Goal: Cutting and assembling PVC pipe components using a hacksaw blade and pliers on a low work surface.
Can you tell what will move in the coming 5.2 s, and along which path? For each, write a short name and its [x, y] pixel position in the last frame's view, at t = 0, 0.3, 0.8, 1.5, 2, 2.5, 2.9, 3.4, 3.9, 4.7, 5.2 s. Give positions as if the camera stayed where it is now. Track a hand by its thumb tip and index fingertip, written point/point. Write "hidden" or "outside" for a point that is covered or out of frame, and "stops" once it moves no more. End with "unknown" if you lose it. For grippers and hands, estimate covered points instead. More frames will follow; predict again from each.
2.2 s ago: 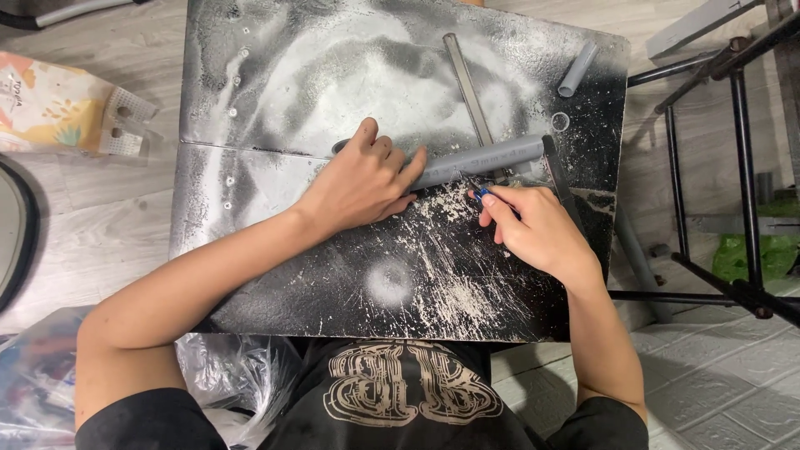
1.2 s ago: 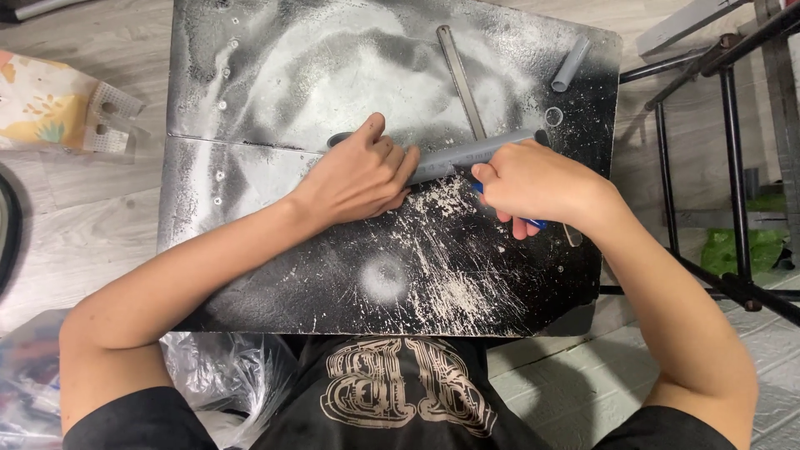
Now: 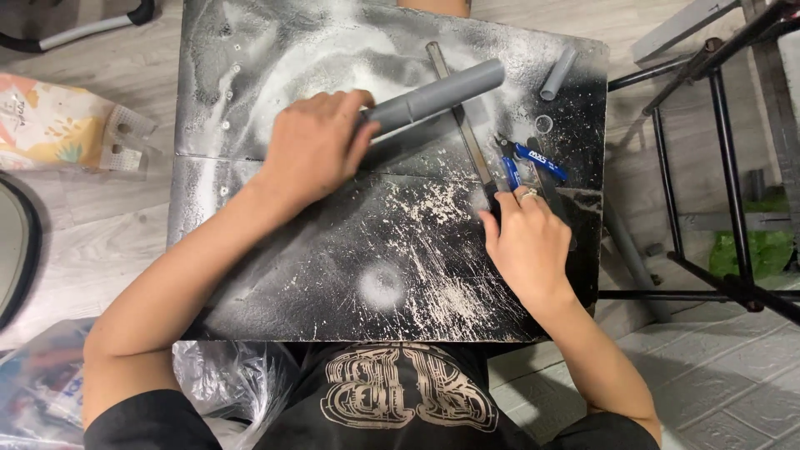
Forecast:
gray PVC pipe with elbow fitting: [406, 108] [403, 94] [402, 95] [436, 117] [420, 110] [413, 108] [411, 109] [422, 120] [454, 180] [442, 147] [433, 147]
long flat metal file with black handle: [472, 148] [484, 145] [535, 128] [442, 138] [443, 144] [445, 146] [447, 148] [445, 149] [450, 140] [447, 149] [430, 143]
left hand: [369, 120]/[365, 99] [345, 97]/[352, 101] [344, 90]/[367, 106] [375, 150]/[367, 112] [366, 132]/[362, 101] [380, 130]/[356, 100] [373, 128]/[358, 103] [388, 126]/[365, 112] [407, 170]/[406, 163] [378, 160]/[384, 148] [374, 153]/[376, 138]
right hand: [483, 213]/[501, 200] [510, 208]/[515, 190] [541, 183]/[549, 176] [483, 202]/[476, 197] [486, 204]/[479, 202] [483, 200]/[484, 209] [483, 202]/[485, 211] [482, 209]/[485, 218] [474, 201]/[477, 214] [471, 203]/[476, 210] [466, 207]/[469, 214]

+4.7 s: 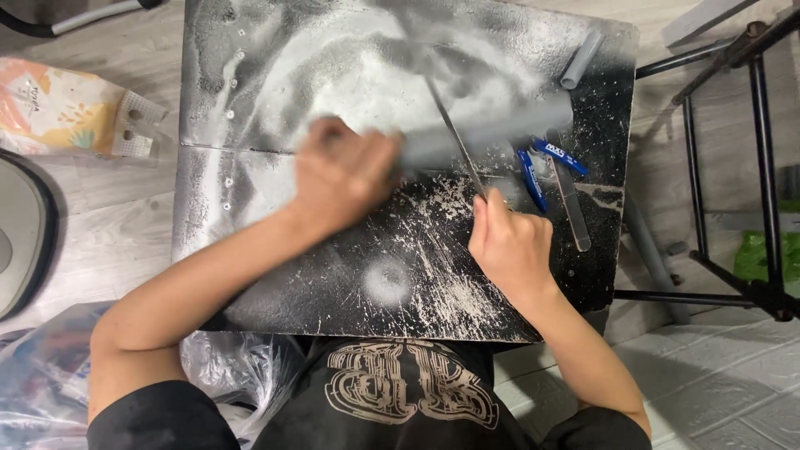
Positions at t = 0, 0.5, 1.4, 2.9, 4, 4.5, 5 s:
gray PVC pipe with elbow fitting: [452, 138] [442, 138] [442, 150] [455, 173] [452, 172] [450, 169] [450, 164]
long flat metal file with black handle: [458, 140] [440, 133] [441, 131] [451, 146] [454, 151] [452, 147] [479, 192]
left hand: [385, 151]/[391, 139] [380, 144]/[383, 128] [394, 130]/[387, 128] [425, 181]/[410, 153] [426, 182]/[414, 162] [425, 179]/[410, 157] [424, 178]/[406, 157]
right hand: [482, 197]/[487, 203] [477, 201]/[480, 207] [476, 197]/[482, 201] [483, 215]/[489, 221] [479, 213]/[491, 207] [475, 209]/[487, 209] [500, 252]/[514, 244]

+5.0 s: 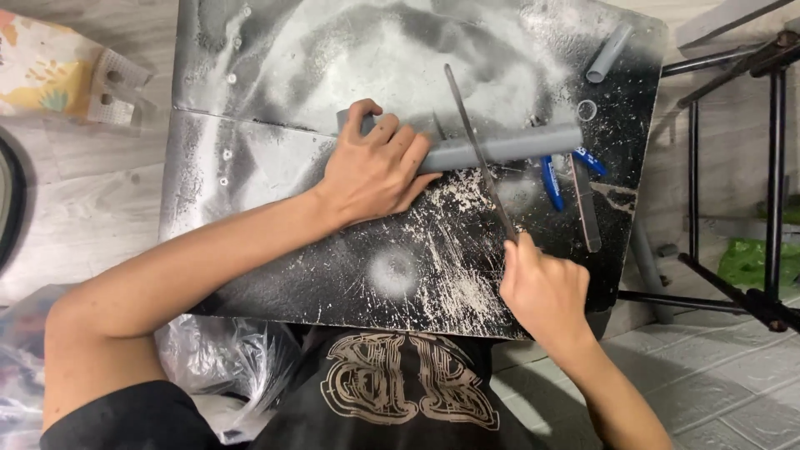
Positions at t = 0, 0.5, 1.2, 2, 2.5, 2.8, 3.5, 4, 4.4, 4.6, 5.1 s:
gray PVC pipe with elbow fitting: [465, 151] [474, 161] [461, 144] [467, 157] [467, 153] [467, 152] [462, 124] [448, 116] stops
long flat metal file with black handle: [490, 181] [479, 161] [483, 171] [468, 148] [472, 146] [471, 146] [481, 136] [478, 144] [476, 153] [475, 155] [468, 127]
left hand: [436, 164]/[418, 141] [441, 173]/[424, 147] [433, 158]/[412, 137] [433, 165]/[422, 138] [426, 150]/[425, 138] [423, 151]/[425, 137] [421, 149]/[423, 114] [422, 144]/[421, 104] [429, 143]/[412, 108] [433, 145]/[409, 117] [435, 140]/[410, 116]
right hand: [509, 245]/[522, 238] [499, 220]/[512, 213] [512, 231]/[524, 225] [493, 210]/[506, 214] [499, 211]/[505, 221] [499, 208]/[505, 223] [503, 210]/[498, 218] [497, 212]/[493, 221] [494, 220]/[490, 229] [494, 223]/[501, 220] [484, 194]/[485, 197]

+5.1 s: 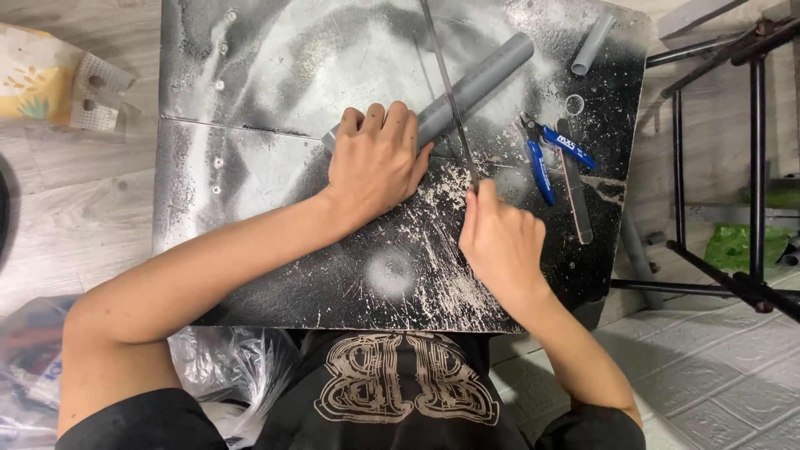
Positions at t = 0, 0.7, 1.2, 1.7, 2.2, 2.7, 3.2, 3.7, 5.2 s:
gray PVC pipe with elbow fitting: [435, 116] [430, 111] [431, 111] [432, 112] [425, 109] [428, 110] [423, 101] [443, 81] [438, 111]
long flat metal file with black handle: [459, 125] [467, 153] [455, 118] [450, 110] [462, 143] [441, 99] [446, 107] [514, 129] [472, 140]
left hand: [427, 138]/[401, 116] [421, 133]/[396, 115] [423, 135]/[399, 115] [422, 133]/[394, 119] [416, 124]/[389, 112] [417, 129]/[390, 117] [414, 126]/[386, 108] [410, 102]/[393, 67] [416, 126]/[389, 101]
right hand: [476, 191]/[477, 194] [492, 234]/[502, 237] [477, 179]/[484, 189] [463, 166]/[473, 184] [491, 213]/[500, 230] [466, 161]/[472, 181] [463, 169]/[476, 187] [517, 189]/[525, 188] [504, 209]/[506, 209]

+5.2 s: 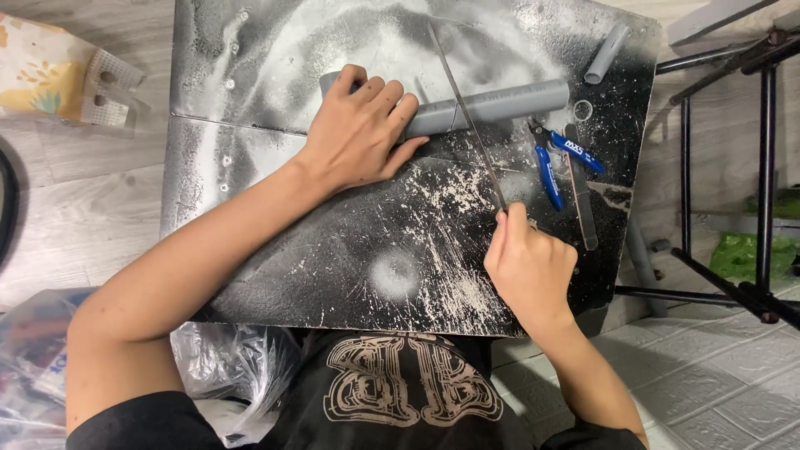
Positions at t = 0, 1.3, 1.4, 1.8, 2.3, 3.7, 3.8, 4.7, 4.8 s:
gray PVC pipe with elbow fitting: [448, 114] [450, 124] [439, 110] [451, 112] [454, 117] [455, 118] [461, 137] [351, 31] [346, 24]
long flat metal file with black handle: [480, 144] [469, 125] [487, 141] [584, 97] [624, 96] [467, 126] [466, 122] [487, 138] [477, 135]
left hand: [424, 129]/[398, 103] [429, 139]/[404, 121] [423, 125]/[400, 104] [430, 124]/[410, 94] [421, 116]/[409, 100] [427, 133]/[403, 119] [435, 150]/[413, 129] [346, 63]/[320, 37] [340, 57]/[320, 18]
right hand: [511, 213]/[513, 213] [492, 193]/[497, 185] [506, 221]/[509, 222] [560, 188]/[555, 197] [582, 178]/[563, 184] [492, 199]/[499, 191] [488, 184]/[491, 182] [504, 195]/[510, 187] [495, 195]/[501, 189]

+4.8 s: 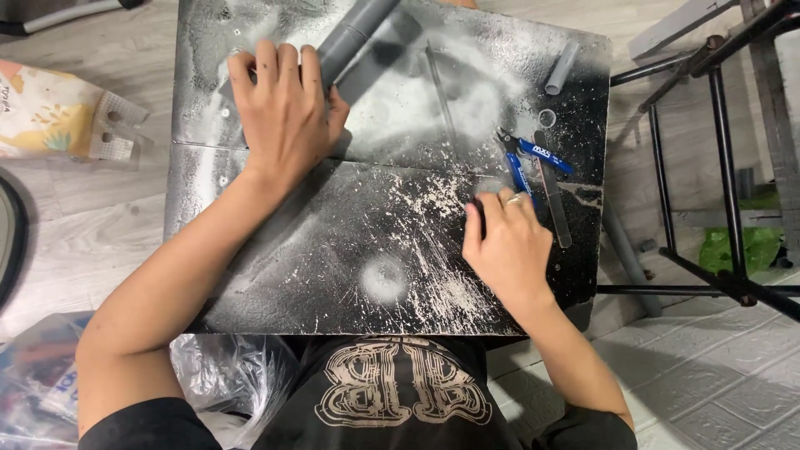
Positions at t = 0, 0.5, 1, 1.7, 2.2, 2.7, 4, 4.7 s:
gray PVC pipe with elbow fitting: [330, 58] [420, 109] [431, 117] [428, 114] [426, 111] [425, 111] [418, 117] [414, 105]
blue-handled cutting pliers: [522, 155] [544, 159] [481, 153] [446, 130] [436, 124] [435, 126] hidden [420, 109]
left hand: [326, 86]/[306, 54] [382, 100]/[397, 78] [375, 117]/[405, 86] [372, 120]/[399, 83] [374, 118]/[396, 80] [372, 120]/[394, 84] [372, 126]/[393, 87] [372, 118]/[382, 78]
right hand: [476, 205]/[483, 200] [539, 175]/[566, 136] [487, 168]/[495, 122] [466, 146]/[468, 85] [461, 140]/[472, 86] [458, 133]/[460, 82] [449, 120]/[452, 86] [449, 112]/[452, 74]

